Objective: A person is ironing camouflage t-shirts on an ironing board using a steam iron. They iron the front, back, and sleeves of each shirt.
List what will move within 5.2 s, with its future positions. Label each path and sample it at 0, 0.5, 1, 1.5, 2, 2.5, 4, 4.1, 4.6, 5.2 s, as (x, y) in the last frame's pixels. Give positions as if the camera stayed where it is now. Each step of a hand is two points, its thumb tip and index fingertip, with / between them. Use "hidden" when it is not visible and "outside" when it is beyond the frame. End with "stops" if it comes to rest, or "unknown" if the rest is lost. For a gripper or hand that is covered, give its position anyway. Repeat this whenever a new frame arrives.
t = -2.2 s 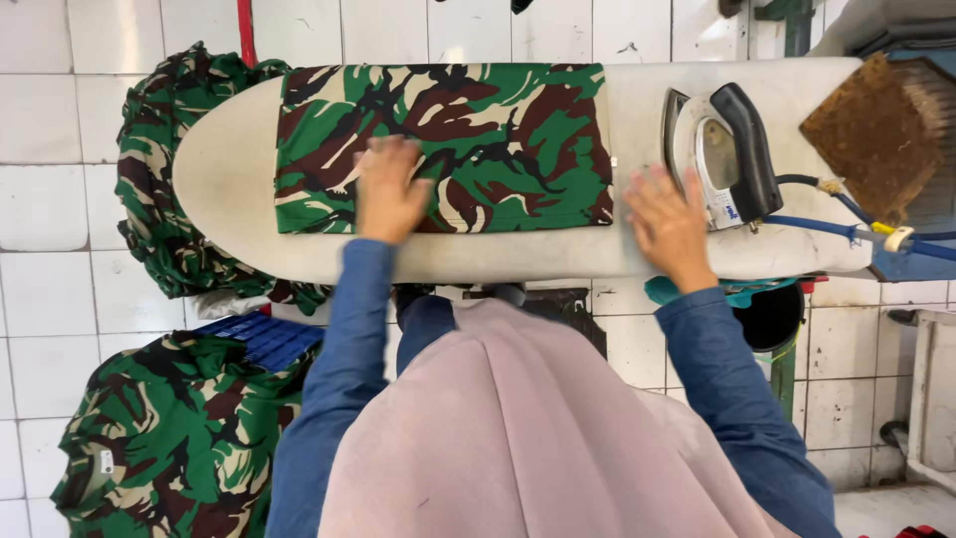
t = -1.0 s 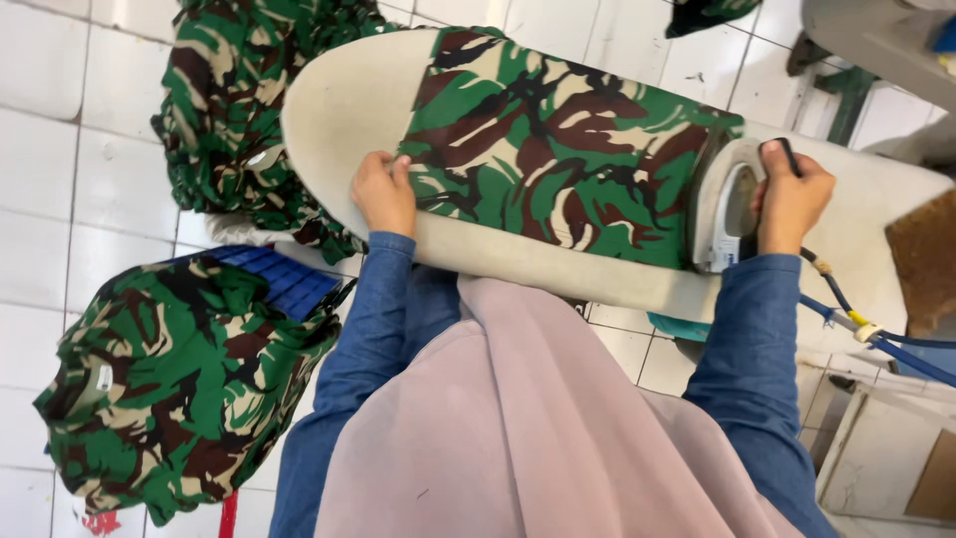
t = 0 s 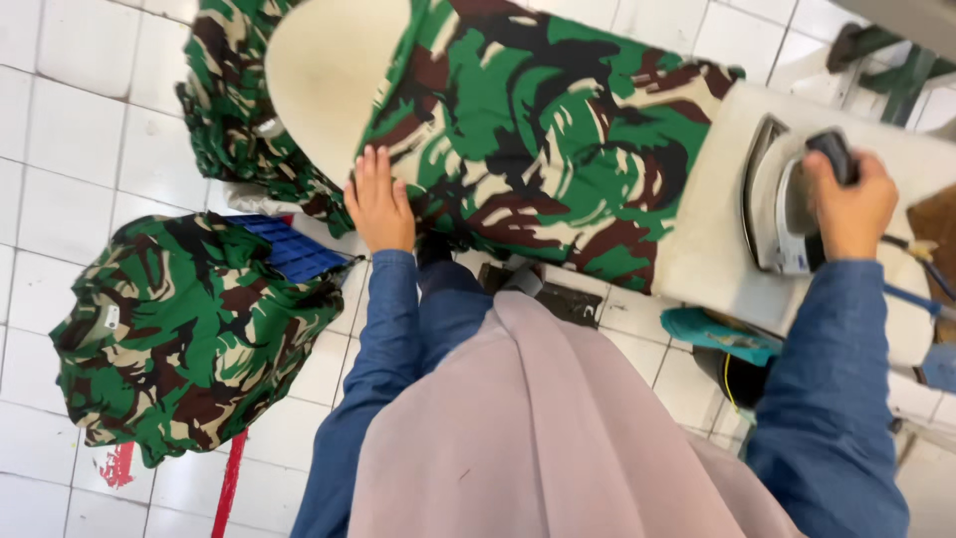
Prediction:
steam iron with black handle: (801, 197) (447, 218) (587, 122) (670, 192) (714, 297) (844, 229) stops
green camouflage t-shirt: (545, 146) (543, 125) (527, 138) (495, 144) (506, 130) (524, 141) (496, 156) stops
left hand: (398, 185)/(384, 154) outside outside (761, 105)/(759, 96) (728, 70)/(746, 30) (377, 61)/(366, 76) (386, 52)/(377, 43) (395, 59)/(384, 55) (476, 64)/(465, 42) (490, 51)/(476, 41)
right hand: (808, 151)/(837, 156) (377, 242)/(416, 230) (560, 69)/(580, 97) (669, 147)/(676, 167) (675, 331)/(698, 317) (632, 209)/(664, 197) (462, 52)/(491, 51) (458, 48)/(490, 35) (566, 100)/(582, 84) (581, 67)/(598, 89)

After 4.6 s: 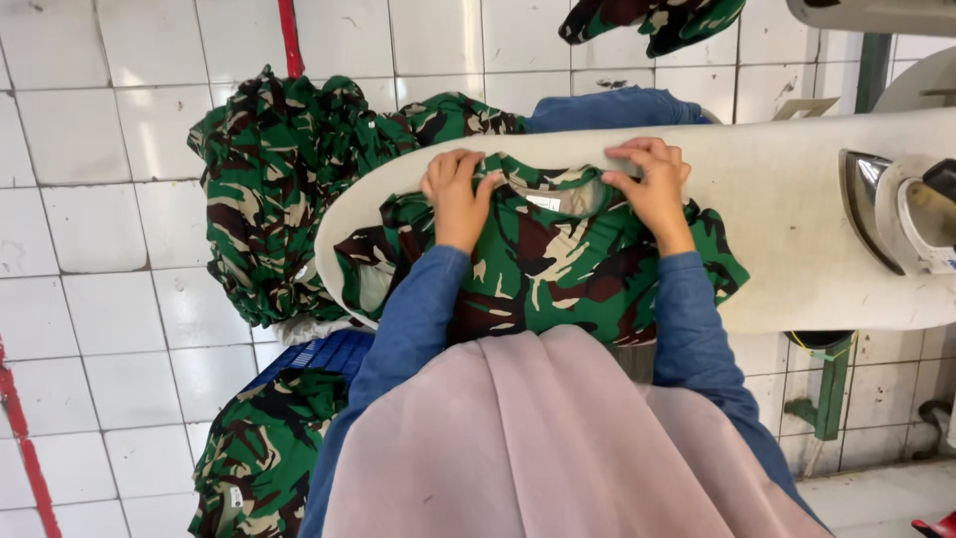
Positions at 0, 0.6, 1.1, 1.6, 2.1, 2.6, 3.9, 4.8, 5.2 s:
steam iron with black handle: (905, 212) (905, 212) (905, 212) (905, 212) (905, 212) (892, 209) (612, 216) (535, 195) (527, 197)
green camouflage t-shirt: (541, 254) (545, 253) (544, 249) (527, 253) (559, 257) (552, 250) (541, 248) (511, 263) (511, 263)
left hand: (503, 180)/(487, 163) (513, 163)/(494, 156) (620, 230)/(630, 178) (674, 226)/(684, 182) (683, 232)/(698, 188) (662, 221)/(685, 185) (495, 175)/(489, 138) (456, 231)/(443, 206) (472, 229)/(451, 199)
right hand: (599, 183)/(610, 163) (603, 147)/(623, 159) (680, 182)/(703, 169) (763, 192)/(751, 179) (703, 279)/(729, 249) (894, 194)/(915, 190) (618, 184)/(631, 199) (511, 184)/(544, 180) (515, 183)/(549, 179)

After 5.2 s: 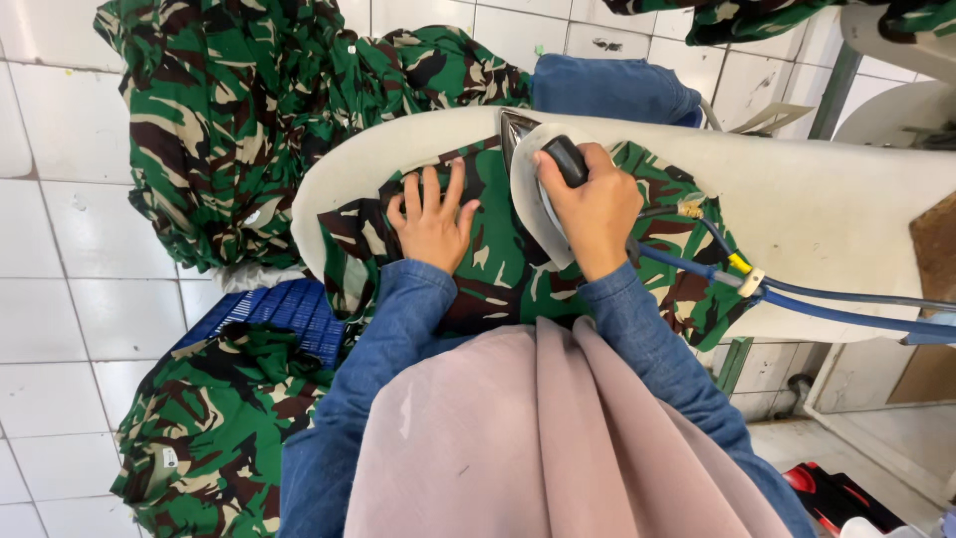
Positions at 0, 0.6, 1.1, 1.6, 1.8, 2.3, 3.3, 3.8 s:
steam iron with black handle: (550, 187) (505, 171) (476, 259) (593, 242) (658, 190) (645, 284) (864, 275) (864, 275)
green camouflage t-shirt: (515, 251) (520, 258) (523, 233) (517, 239) (526, 241) (534, 234) (485, 408) (322, 498)
left hand: (478, 208)/(458, 171) (409, 215)/(412, 181) (372, 216)/(406, 168) (546, 130)/(532, 100) (623, 126)/(606, 103) (652, 136)/(613, 108) outside outside
right hand: (539, 169)/(574, 170) (470, 169)/(507, 164) (428, 287)/(466, 266) (594, 226)/(617, 224) (693, 145)/(691, 174) (672, 243)/(672, 274) (589, 340)/(588, 338) (299, 386)/(302, 378)

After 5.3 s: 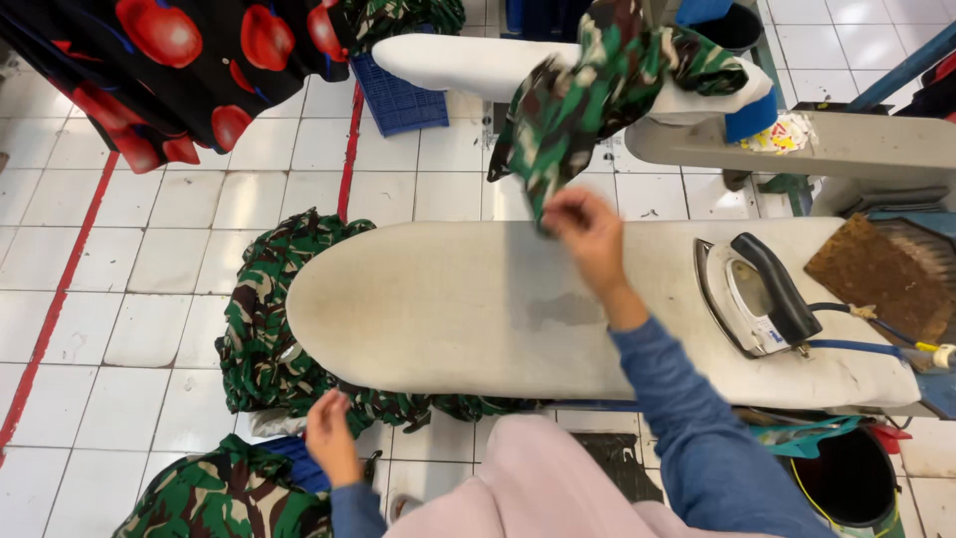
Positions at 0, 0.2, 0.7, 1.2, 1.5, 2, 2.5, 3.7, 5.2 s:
green camouflage t-shirt: (597, 93) (533, 270) (532, 301) (479, 280) (481, 283) (472, 291) (503, 251) (469, 289) (491, 280)
left hand: (339, 412)/(336, 401) (452, 315)/(448, 296) (490, 354)/(497, 350) (447, 325)/(435, 293) (473, 350)/(464, 338) (471, 368)/(454, 345) (383, 242)/(383, 247) (608, 294)/(601, 263) (456, 253)/(457, 257)
right hand: (546, 226)/(553, 216) (491, 481)/(486, 478) (551, 272)/(559, 261) (627, 349)/(646, 346) (607, 347)/(629, 340) (613, 375)/(628, 369) (665, 245)/(670, 240) (613, 332)/(630, 338) (604, 247)/(616, 211)

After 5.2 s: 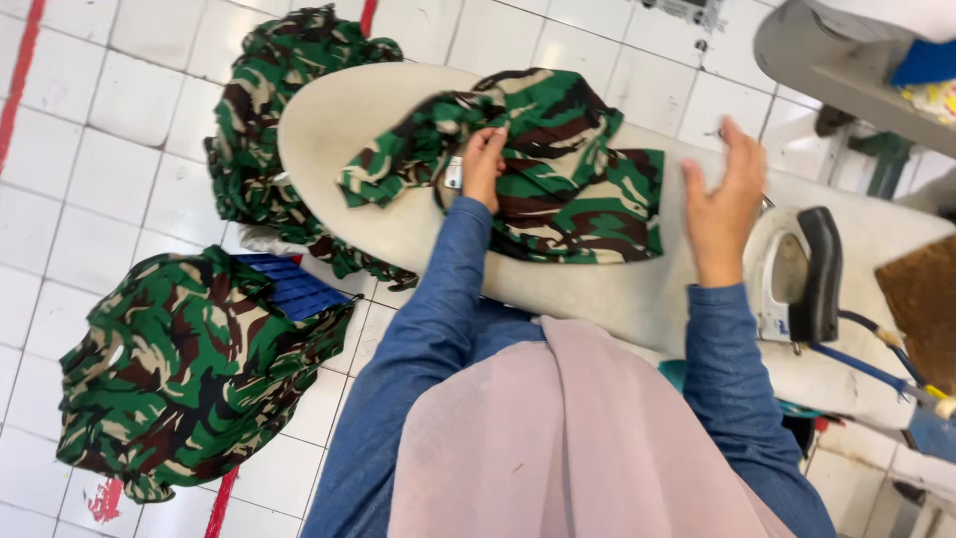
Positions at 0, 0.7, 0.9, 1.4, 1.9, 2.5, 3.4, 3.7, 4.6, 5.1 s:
steam iron with black handle: (792, 276) (792, 276) (792, 276) (792, 276) (792, 276) (792, 276) (792, 276) (728, 311) (682, 233) (784, 283)
green camouflage t-shirt: (530, 164) (496, 140) (258, 167) (453, 283) (486, 220) (465, 206) (476, 210) (470, 212) (505, 222) (458, 223)
left hand: (502, 122)/(501, 125) (417, 182)/(428, 165) (22, 271)/(65, 240) (225, 292)/(222, 220) (459, 150)/(432, 114) (623, 190)/(626, 187) (610, 272)/(625, 195) (615, 267)/(630, 190) (553, 150)/(582, 107) (333, 278)/(323, 271)
right hand: (682, 174)/(719, 134) (306, 32)/(312, 28) (381, 22)/outside (738, 350)/(723, 359) (612, 234)/(625, 233) (575, 251)/(591, 252) (655, 277)/(672, 272) (690, 291)/(715, 282) (670, 180)/(685, 202) (601, 270)/(623, 265)

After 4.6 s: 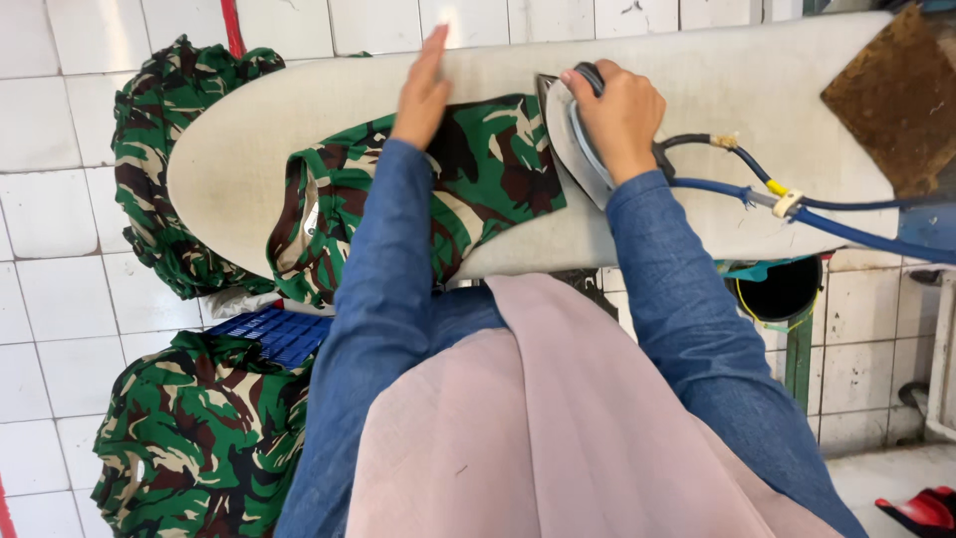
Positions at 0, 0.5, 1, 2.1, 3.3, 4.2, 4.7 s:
steam iron with black handle: (595, 134) (715, 144) (715, 144) (715, 144) (715, 144) (715, 144) (552, 195)
green camouflage t-shirt: (426, 194) (384, 214) (386, 149) (402, 53) outside (412, 144) (424, 131)
left hand: (439, 98)/(446, 39) (289, 320)/(277, 318) (207, 71)/(151, 43) (120, 20)/outside outside (558, 221)/(555, 162) (301, 194)/(249, 173)
right hand: (569, 80)/(596, 95) (544, 199)/(564, 185) (630, 29)/outside outside outside (606, 205)/(618, 166) (520, 188)/(538, 164)

